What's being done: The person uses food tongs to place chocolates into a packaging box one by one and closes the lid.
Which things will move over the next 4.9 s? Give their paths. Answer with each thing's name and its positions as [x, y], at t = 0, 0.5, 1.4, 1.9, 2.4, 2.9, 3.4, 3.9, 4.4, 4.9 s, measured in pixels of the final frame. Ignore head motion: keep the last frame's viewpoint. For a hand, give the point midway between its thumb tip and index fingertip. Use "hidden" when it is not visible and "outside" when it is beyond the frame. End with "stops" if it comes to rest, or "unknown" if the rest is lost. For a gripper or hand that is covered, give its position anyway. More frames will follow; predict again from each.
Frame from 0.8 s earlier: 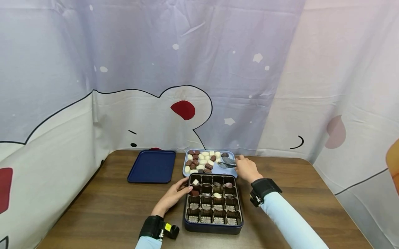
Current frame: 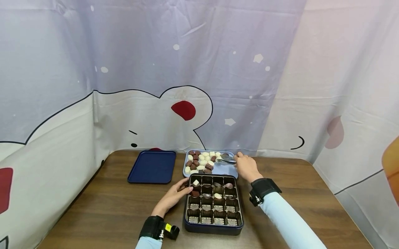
metal food tongs: [228, 160] [220, 160] [207, 195] [213, 177] [224, 165] [220, 167] [223, 164] [221, 171] [220, 192] [218, 199]
white chocolate piece: [218, 158] [208, 159] [196, 198] [195, 206] stops
reddish-brown oval chocolate: [209, 167] [209, 167] [209, 167] [209, 167] [209, 167] [209, 167] [210, 163] [206, 172] [205, 196] [206, 202]
right hand: [236, 164] [229, 163] [217, 194] [223, 179] [232, 170] [229, 171] [231, 167] [233, 172] [234, 189] [230, 196]

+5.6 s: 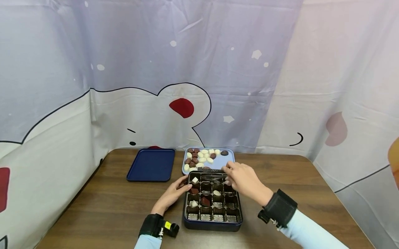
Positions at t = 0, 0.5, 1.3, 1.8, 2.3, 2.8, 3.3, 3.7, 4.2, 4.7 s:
metal food tongs: [213, 174] [219, 165] [218, 163] [217, 166] [219, 161] [225, 171] [228, 192] [229, 192] [224, 169] [225, 164]
light brown oval chocolate: [207, 169] [207, 169] [208, 167] [209, 167] [209, 161] [212, 174] [215, 195] [217, 204] stops
right hand: [227, 176] [228, 167] [227, 166] [227, 168] [228, 162] [237, 171] [243, 189] [241, 189] [234, 172] [234, 166]

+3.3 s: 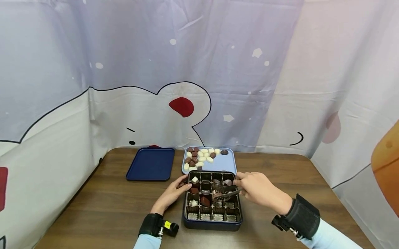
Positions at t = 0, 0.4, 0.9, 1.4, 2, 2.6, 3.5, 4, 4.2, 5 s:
metal food tongs: [228, 192] [229, 192] [224, 169] [225, 163] [219, 161] [225, 160] [246, 190] [239, 176] [234, 164] [224, 159]
light brown oval chocolate: [215, 195] [217, 204] stops
white oval chocolate: [209, 159] [209, 159] [209, 159] [209, 159] [210, 159] [213, 158] [231, 196] [230, 205] stops
right hand: [244, 189] [241, 189] [234, 172] [234, 166] [227, 163] [233, 162] [256, 189] [248, 176] [241, 165] [234, 166]

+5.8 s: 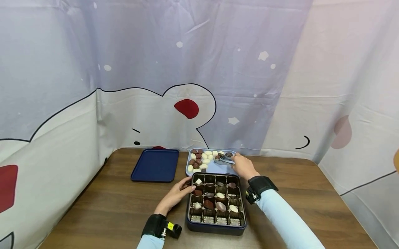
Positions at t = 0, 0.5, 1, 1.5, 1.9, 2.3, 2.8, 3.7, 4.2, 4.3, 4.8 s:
metal food tongs: [226, 160] [219, 164] [209, 196] [211, 212] [209, 203] [221, 169] [237, 159] [235, 159] [235, 161] [233, 163] [225, 189]
brown ridged oval chocolate: [217, 158] [206, 162] [194, 197] [195, 217] stops
dark oval chocolate: [229, 154] [229, 154] [229, 154] [229, 154] [229, 154] [229, 154] [229, 154] [232, 155] [223, 158] [222, 161] [211, 187]
right hand: [233, 163] [228, 167] [221, 199] [223, 214] [222, 205] [232, 173] [247, 160] [245, 164] [246, 165] [245, 167] [238, 192]

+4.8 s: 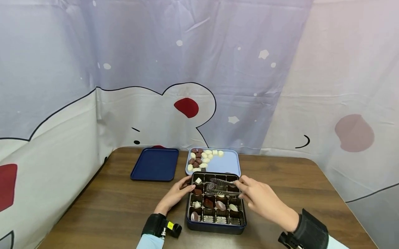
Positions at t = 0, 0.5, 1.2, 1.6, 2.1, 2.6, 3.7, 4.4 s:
metal food tongs: [225, 187] [225, 213] [222, 180] [235, 157] [232, 159] [230, 158] [237, 159] [239, 158]
dark oval chocolate: [211, 186] [209, 213] [207, 218] stops
round white chocolate: [221, 153] [221, 153] [221, 153] [221, 153] [221, 153] [221, 153] [233, 154] [232, 155]
right hand: [238, 191] [237, 215] [236, 183] [245, 161] [241, 161] [237, 160] [245, 163] [248, 161]

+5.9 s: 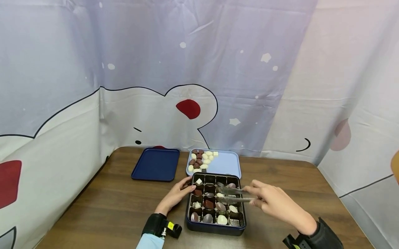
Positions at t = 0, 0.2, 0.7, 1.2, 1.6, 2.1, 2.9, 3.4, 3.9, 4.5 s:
metal food tongs: [236, 195] [233, 175] [231, 160] [226, 160] [224, 158] [230, 159] [256, 203] [259, 214] [263, 176] [259, 170]
square white chocolate: [215, 154] [215, 154] [215, 154] [215, 154] [216, 154] [221, 155] [237, 197] [234, 222] stops
right hand: [247, 197] [244, 179] [239, 164] [232, 165] [229, 163] [238, 164] [268, 210] [270, 219] [272, 182] [268, 175]

